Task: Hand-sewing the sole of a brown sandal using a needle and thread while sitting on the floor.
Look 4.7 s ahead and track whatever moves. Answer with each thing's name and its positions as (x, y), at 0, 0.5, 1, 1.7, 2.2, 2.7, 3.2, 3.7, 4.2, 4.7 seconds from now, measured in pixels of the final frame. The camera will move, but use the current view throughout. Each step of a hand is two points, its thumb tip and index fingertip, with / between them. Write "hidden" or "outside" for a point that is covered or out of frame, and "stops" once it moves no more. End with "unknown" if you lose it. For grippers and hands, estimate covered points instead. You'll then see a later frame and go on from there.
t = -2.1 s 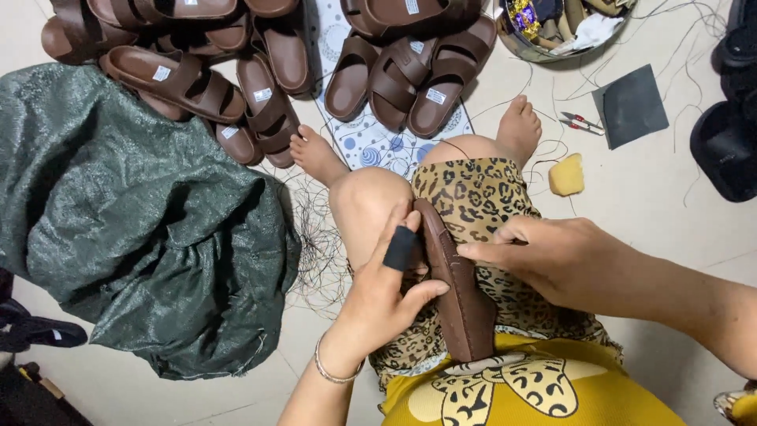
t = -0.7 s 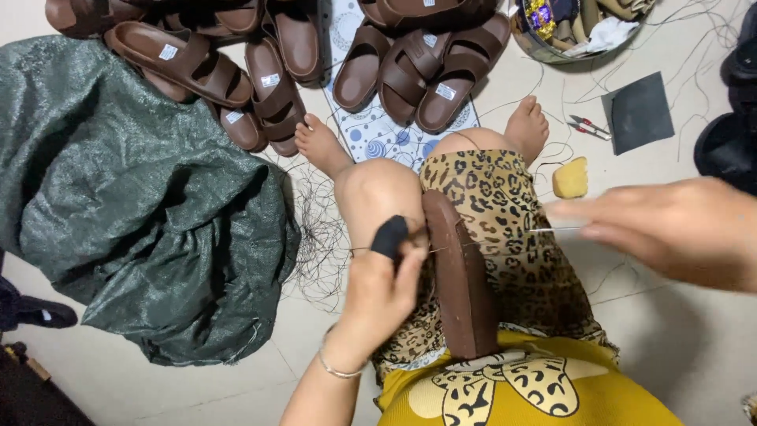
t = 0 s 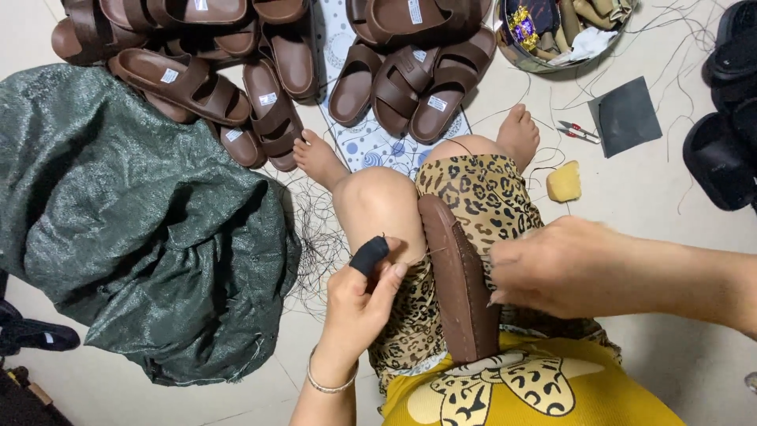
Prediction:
sewing awl needle: hidden hidden hidden (604, 168) (500, 243) (487, 244) (473, 245) (514, 243) (566, 241) (541, 230)
dark sewing thread: (423, 256) (397, 265) hidden hidden hidden hidden (387, 262) (409, 256) (414, 255) (417, 261)
left hand: (400, 267)/(399, 244) (351, 267)/(347, 271) (450, 316)/(424, 328) (401, 323)/(421, 311) (444, 289)/(425, 206) (458, 278)/(431, 203) (442, 271)/(446, 247) (390, 264)/(383, 236) (388, 264)/(385, 241) (399, 266)/(398, 245)
right hand: (507, 293)/(521, 285) (549, 172)/(548, 167) (499, 285)/(471, 225) (569, 166)/(567, 147) (518, 269)/(470, 249) (465, 250)/(461, 243) (489, 262)/(477, 236) (548, 333)/(564, 336) (527, 265)/(530, 261) (527, 226)/(506, 218)

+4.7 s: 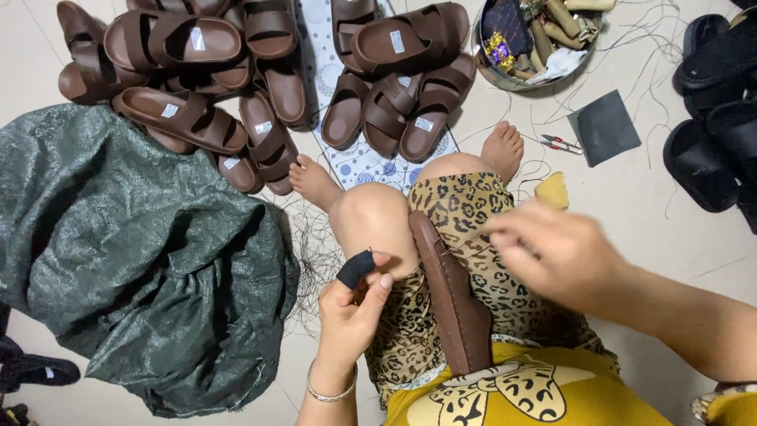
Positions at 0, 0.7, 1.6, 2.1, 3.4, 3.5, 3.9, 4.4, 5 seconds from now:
brown sandal: (452, 295) (452, 295) (452, 295) (452, 295) (452, 295) (452, 295) (427, 282) (425, 265) (429, 246)
sewing awl needle: (520, 240) hidden hidden hidden hidden hidden (481, 223) (501, 217) (475, 215)
dark sewing thread: (406, 276) (403, 272) (383, 254) (363, 258) (389, 243) (386, 247) hidden hidden hidden
left hand: (389, 281)/(387, 261) (386, 279)/(386, 261) (316, 279)/(316, 260) (430, 279)/(403, 275) (337, 285)/(322, 267) (342, 281)/(325, 268) (439, 263)/(412, 190) (450, 253)/(427, 190) (430, 292)/(431, 267)
right hand: (507, 237)/(487, 230) (482, 276)/(482, 248) (623, 115)/(627, 97) (483, 293)/(473, 292) (467, 259)/(453, 211) (530, 208)/(546, 136) (512, 242)/(469, 227) (535, 237)/(474, 214) (480, 222)/(470, 200)

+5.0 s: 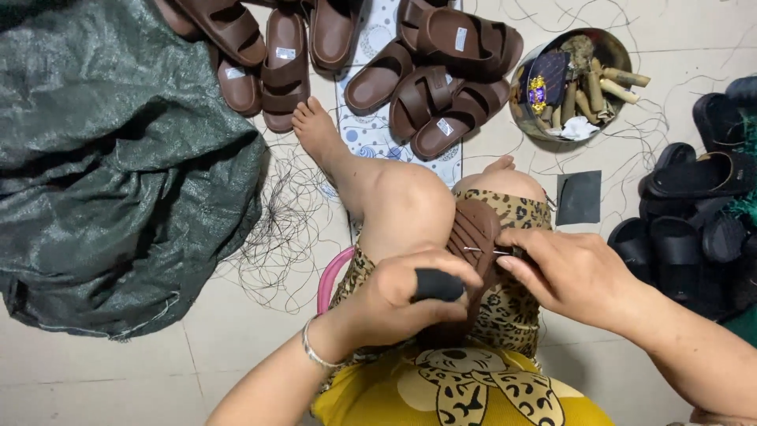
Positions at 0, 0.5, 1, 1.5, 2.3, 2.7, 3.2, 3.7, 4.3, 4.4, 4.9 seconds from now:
brown sandal: (471, 266) (462, 270) (458, 262) (452, 264) (455, 277) stops
sewing awl needle: (505, 251) (504, 255) (498, 248) (530, 253) (583, 260) (570, 261) (529, 240) (536, 298) (521, 300) (523, 305) (663, 217)
dark sewing thread: hidden (418, 262) (361, 244) (362, 254) (415, 254) (446, 254) (444, 232) (431, 234) (425, 243) (427, 246) (465, 262)
left hand: (460, 311)/(474, 288) (394, 241)/(395, 212) (453, 271)/(429, 288) (446, 287)/(436, 300) (422, 249)/(422, 251) (445, 274)/(441, 271) (486, 313)/(484, 304) (469, 319)/(455, 318) (473, 272)/(461, 287) (489, 295)/(460, 296) (431, 297)/(439, 301)
right hand: (507, 259)/(507, 236) (552, 276)/(515, 247) (530, 268)/(497, 244) (502, 264)/(488, 243) (601, 270)/(570, 233) (533, 267)/(541, 282) (498, 243)/(494, 226) (509, 276)/(484, 272) (493, 258)/(474, 246) (491, 265)/(467, 251) (648, 193)/(656, 178)

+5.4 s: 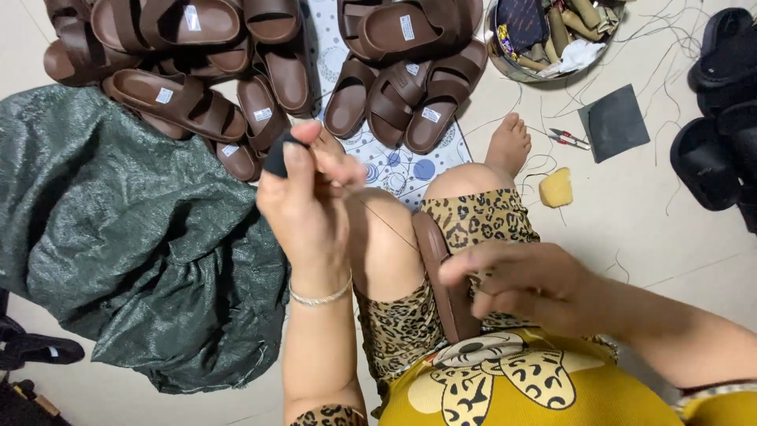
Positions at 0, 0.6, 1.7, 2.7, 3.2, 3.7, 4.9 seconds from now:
brown sandal: (446, 277) (446, 277) (444, 261) (451, 257) (444, 268) stops
sewing awl needle: hidden hidden (486, 220) (521, 236) (543, 246) (503, 229) hidden
dark sewing thread: (390, 225) (399, 243) (342, 241) (357, 266) (395, 254) (410, 255) (441, 249)
left hand: (295, 145)/(314, 127) (393, 254)/(380, 216) (444, 267)/(419, 208) (420, 262)/(419, 245) (381, 258)/(368, 235) (392, 261)/(384, 240) (407, 256)/(387, 269)
right hand: (492, 307)/(488, 316) (509, 246)/(462, 224) (522, 230)/(457, 218) (535, 241)/(458, 221) (523, 280)/(541, 286) (481, 259)/(480, 263) (472, 273)/(472, 276)

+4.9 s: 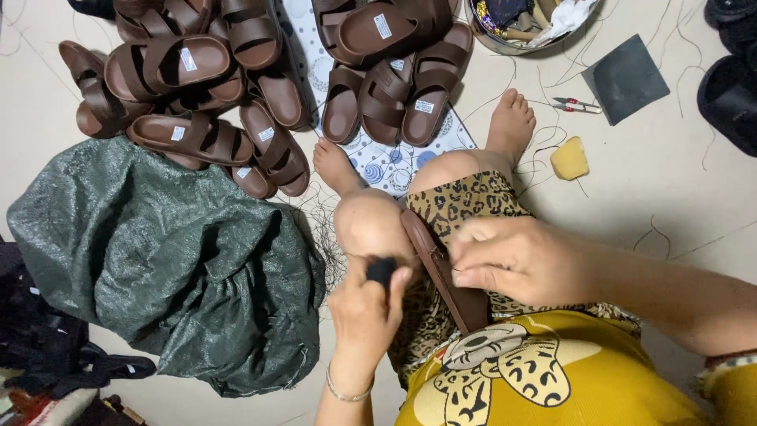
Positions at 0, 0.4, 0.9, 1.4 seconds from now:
sewing awl needle: hidden (501, 255) (492, 252) (484, 251)
dark sewing thread: (435, 260) (443, 268) (395, 271) hidden
left hand: (404, 269)/(387, 283) (432, 351)/(411, 368) (373, 282)/(339, 252) (440, 282)/(410, 221)
right hand: (464, 285)/(465, 287) (458, 202)/(479, 231) (494, 265)/(455, 244) (512, 285)/(452, 251)

